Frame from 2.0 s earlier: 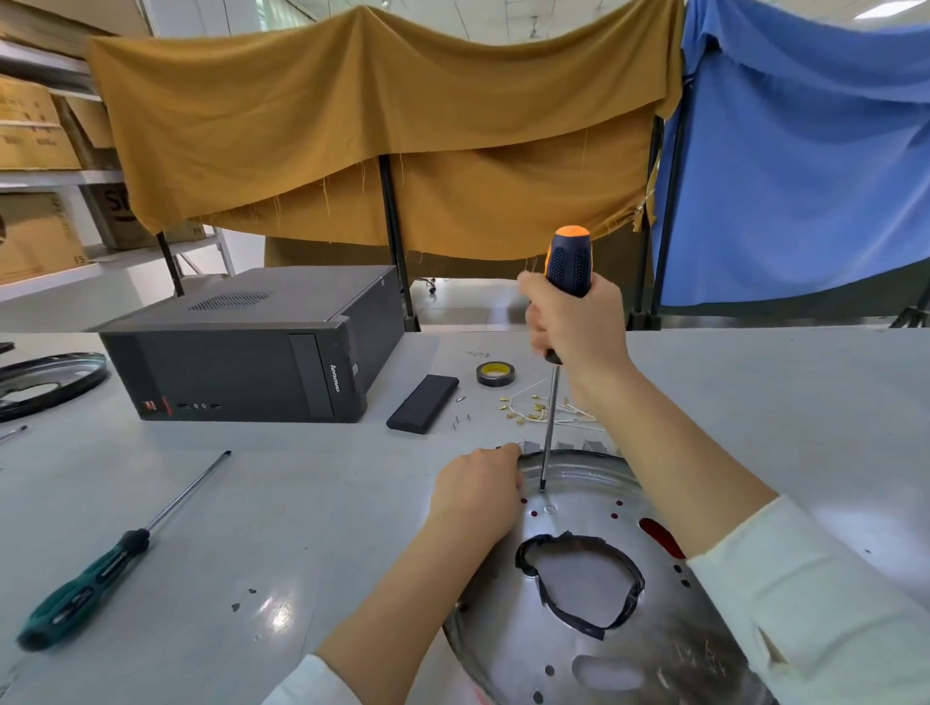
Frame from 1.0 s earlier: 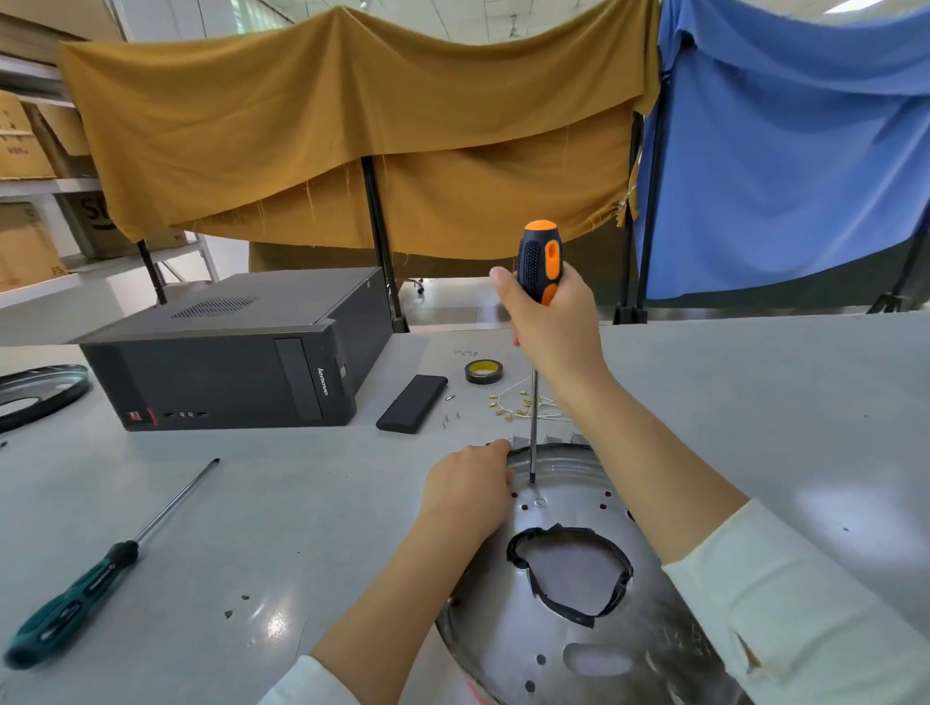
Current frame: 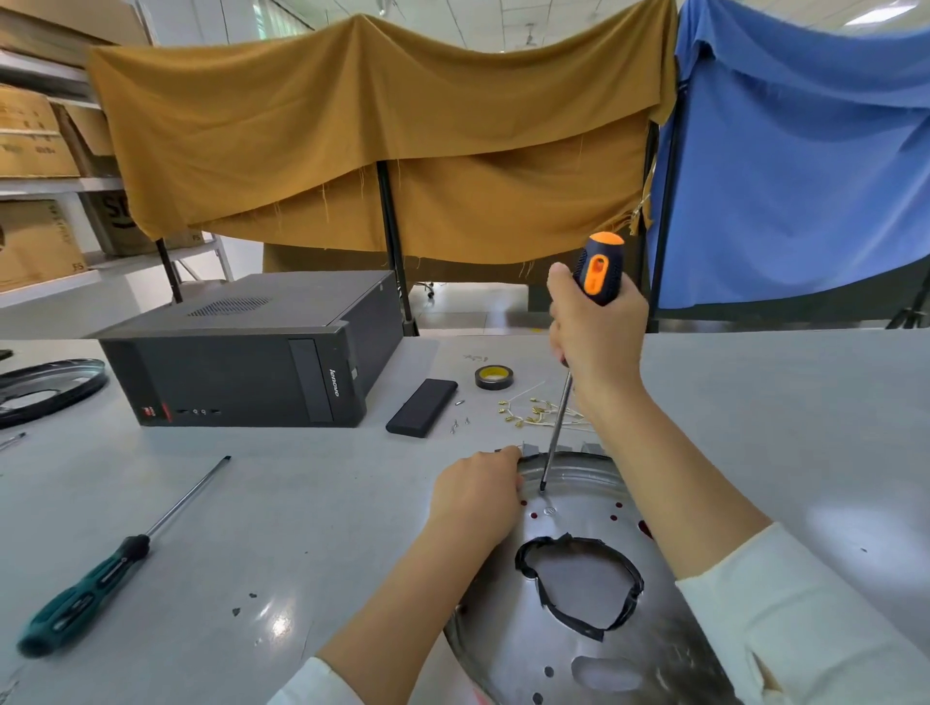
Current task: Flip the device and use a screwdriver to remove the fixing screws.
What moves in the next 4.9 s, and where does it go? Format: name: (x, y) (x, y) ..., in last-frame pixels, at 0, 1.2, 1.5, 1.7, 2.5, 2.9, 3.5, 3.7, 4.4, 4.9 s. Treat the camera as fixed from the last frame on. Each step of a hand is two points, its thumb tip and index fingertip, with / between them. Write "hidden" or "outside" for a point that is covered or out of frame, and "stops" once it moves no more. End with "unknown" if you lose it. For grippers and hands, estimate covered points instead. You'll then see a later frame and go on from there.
navy and orange screwdriver: (584, 331) (559, 337) (569, 337) (546, 335) (553, 338) (574, 334) (566, 338) (543, 335) (556, 333) (558, 333)
right hand: (552, 275)/(573, 291) (508, 305)/(536, 315) (520, 305)/(552, 308) (497, 303)/(523, 311) (500, 304)/(533, 307) (538, 298)/(559, 302) (519, 291)/(551, 310) (501, 295)/(527, 305) (535, 284)/(564, 286) (534, 286)/(548, 286)

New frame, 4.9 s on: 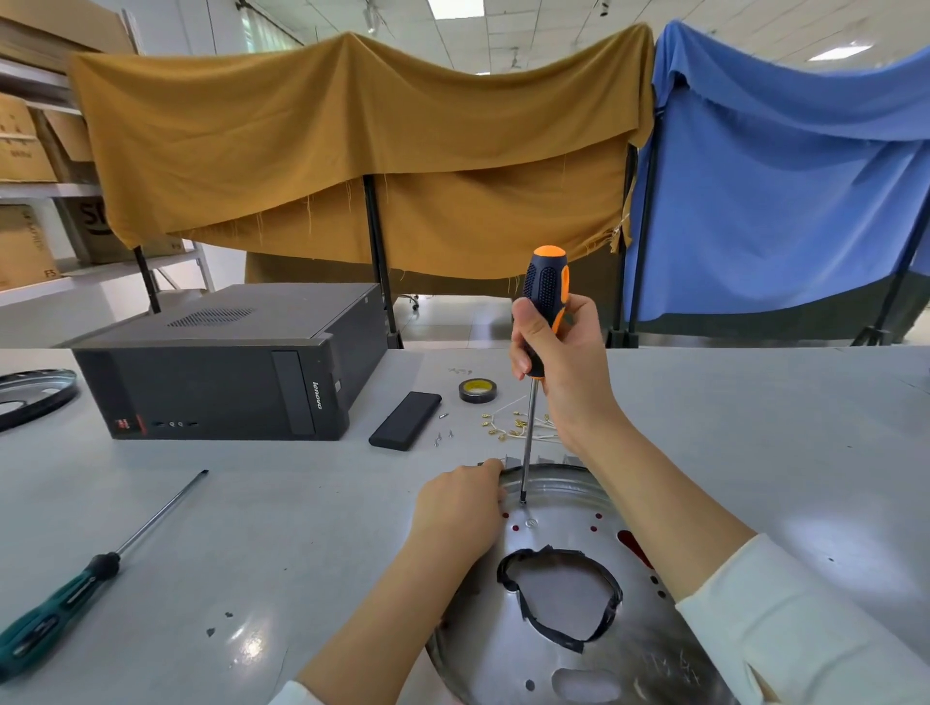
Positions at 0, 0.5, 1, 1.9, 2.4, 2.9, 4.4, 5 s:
navy and orange screwdriver: (539, 347) (544, 346) (541, 344) (527, 342) (530, 342) (526, 341) (533, 340) (552, 325)
small dark screw: (523, 500) (522, 501) (522, 498) (523, 498) (523, 498) (522, 498) (524, 498) (521, 481)
right hand: (516, 303)/(530, 302) (519, 294)/(529, 304) (521, 300)/(529, 309) (541, 293)/(504, 306) (540, 298)/(511, 294) (539, 295)/(506, 302) (516, 316)/(529, 316) (539, 303)/(526, 299)

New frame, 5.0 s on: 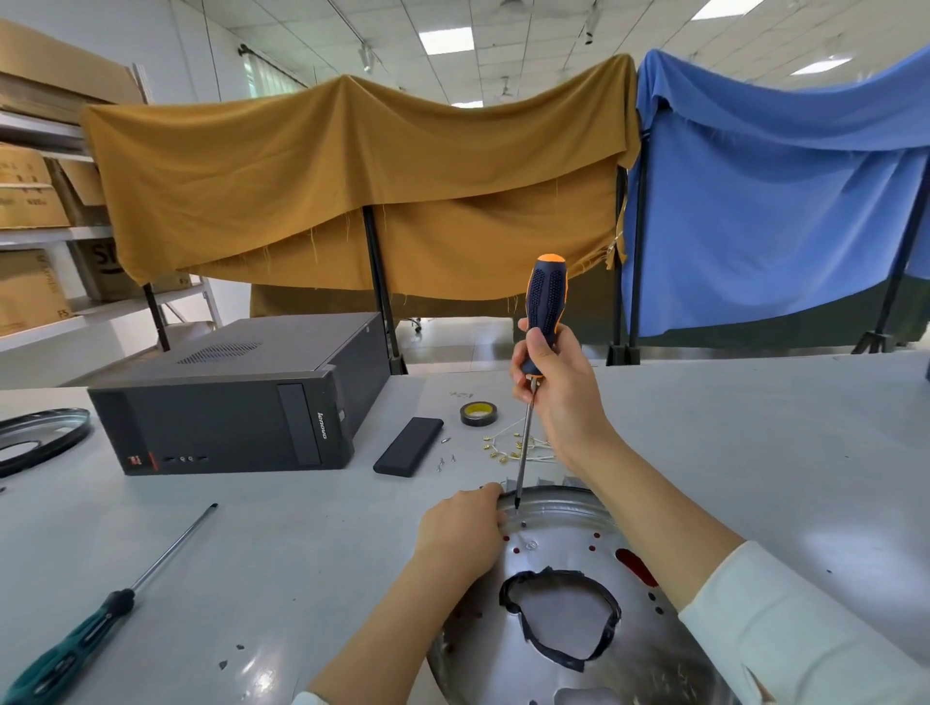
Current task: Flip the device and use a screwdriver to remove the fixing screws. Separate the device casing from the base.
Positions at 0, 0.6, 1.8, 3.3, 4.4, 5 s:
navy and orange screwdriver: (541, 353) (588, 325) (566, 474) (519, 447) (745, 526) (718, 518)
left hand: (490, 503)/(496, 494) (541, 501)/(529, 464) (428, 494)/(427, 494) (496, 378)/(530, 409) (488, 509)/(488, 483) (469, 505)/(475, 496)
right hand: (527, 333)/(515, 329) (571, 296)/(556, 293) (540, 508)/(541, 478) (501, 449)/(485, 423) (743, 533)/(767, 528) (648, 525)/(657, 544)

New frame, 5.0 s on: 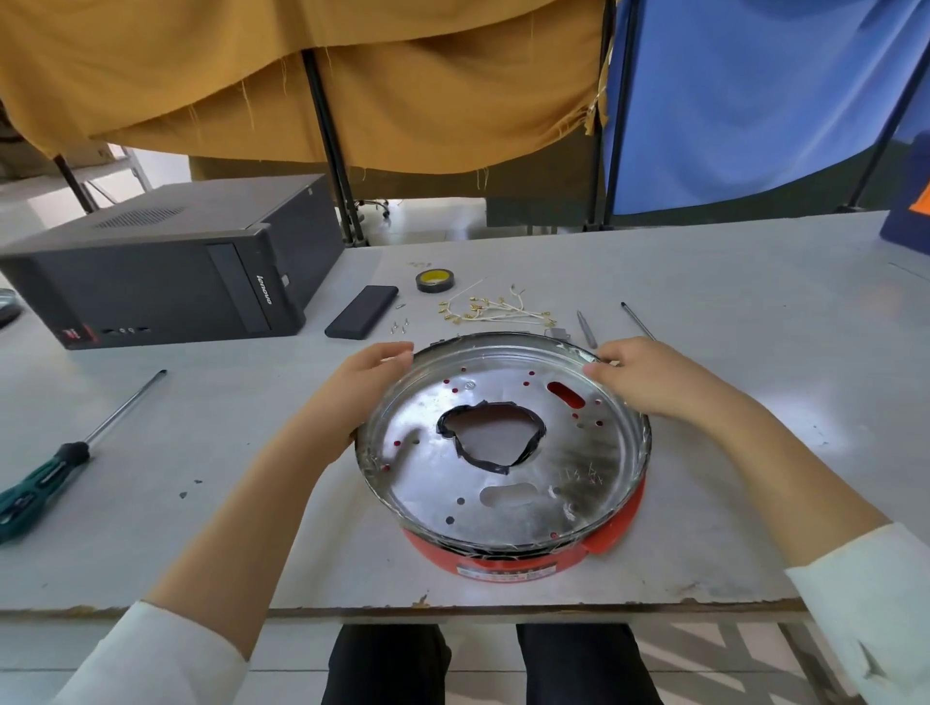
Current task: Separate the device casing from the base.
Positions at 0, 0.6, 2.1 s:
round perforated metal plate: (503, 443) (542, 366) (588, 428)
red plastic ring base: (520, 560) (474, 469) (357, 431)
left hand: (410, 351)/(418, 345) (367, 414)/(398, 381) (292, 371)/(322, 354)
right hand: (583, 362)/(592, 381) (640, 365)/(655, 381) (671, 364)/(683, 378)

